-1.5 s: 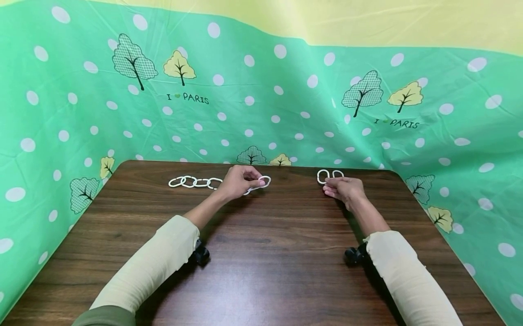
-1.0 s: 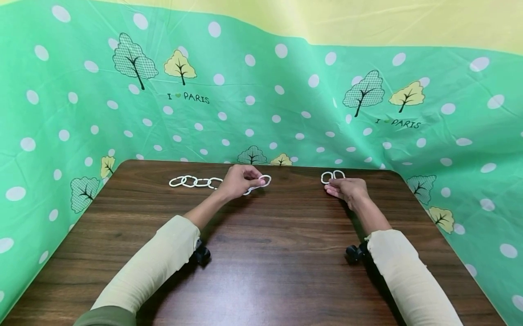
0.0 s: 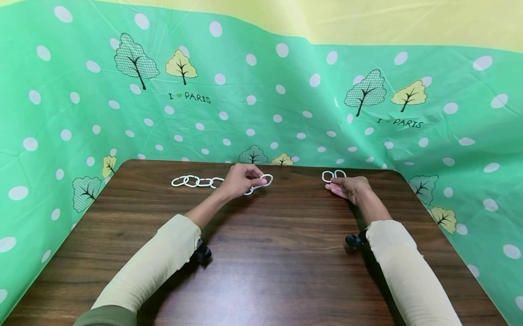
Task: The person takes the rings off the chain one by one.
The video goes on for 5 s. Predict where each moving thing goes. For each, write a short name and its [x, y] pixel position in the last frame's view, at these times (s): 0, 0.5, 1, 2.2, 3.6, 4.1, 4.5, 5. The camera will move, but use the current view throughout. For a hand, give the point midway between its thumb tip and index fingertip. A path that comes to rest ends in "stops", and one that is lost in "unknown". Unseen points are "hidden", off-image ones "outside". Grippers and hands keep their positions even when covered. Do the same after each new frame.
right hand: [340, 180] [340, 180] [340, 179] [342, 178] [309, 182] [296, 182] [287, 179] [283, 177]

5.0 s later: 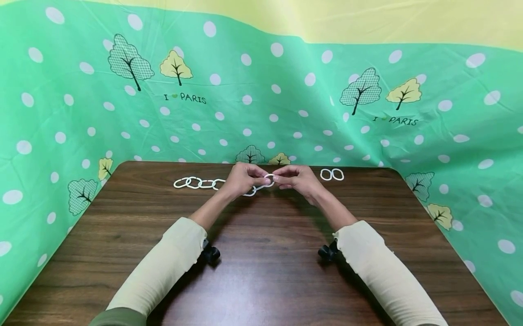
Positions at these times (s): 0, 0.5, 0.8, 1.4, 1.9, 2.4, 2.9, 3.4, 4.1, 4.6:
left hand: [277, 181] [278, 181] [276, 180] [272, 183] [272, 186] stops

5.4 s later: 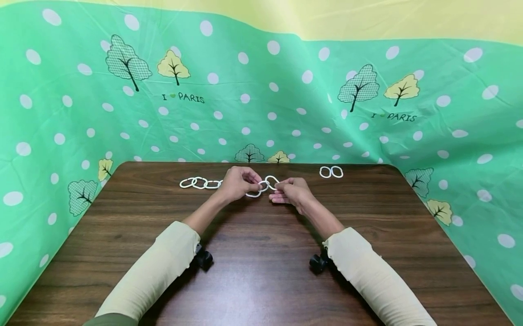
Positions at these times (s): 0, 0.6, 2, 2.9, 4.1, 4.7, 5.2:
white plastic ring: [272, 183] [279, 181] [292, 176] [302, 176] [308, 175] [310, 174] [313, 173]
right hand: [284, 186] [289, 184] [301, 181] [310, 179] [316, 177] [318, 175] [322, 174]

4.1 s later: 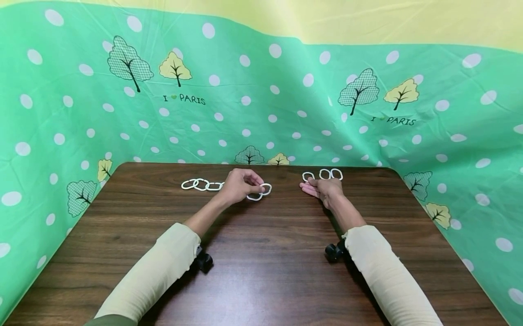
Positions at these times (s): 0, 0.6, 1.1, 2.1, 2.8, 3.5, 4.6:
right hand: [316, 179] [318, 178] [322, 177] [321, 177] [318, 178] [310, 179] [279, 183]

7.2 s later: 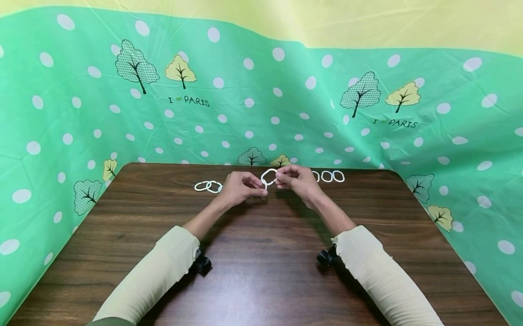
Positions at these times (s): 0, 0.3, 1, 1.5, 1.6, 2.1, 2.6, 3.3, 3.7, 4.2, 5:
white plastic ring: [270, 177] [269, 177] [272, 180] [270, 179] [270, 179] [272, 181] [274, 181] [284, 180] [289, 179] [295, 180] [300, 177]
right hand: [284, 175] [283, 175] [285, 179] [282, 180] [282, 181] [284, 183] [286, 183] [296, 180] [300, 180] [305, 182] [310, 180]

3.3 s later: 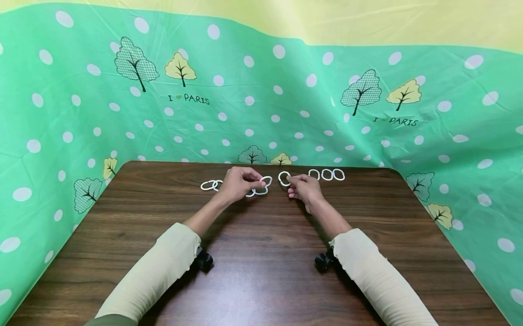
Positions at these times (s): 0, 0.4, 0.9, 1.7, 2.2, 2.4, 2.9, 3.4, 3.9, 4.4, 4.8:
white plastic ring: [284, 178] [289, 178] [295, 178] [300, 176] stops
right hand: [296, 179] [301, 179] [305, 180] [310, 179] [312, 179] [312, 179] [312, 179] [312, 179] [312, 179] [303, 178] [296, 179]

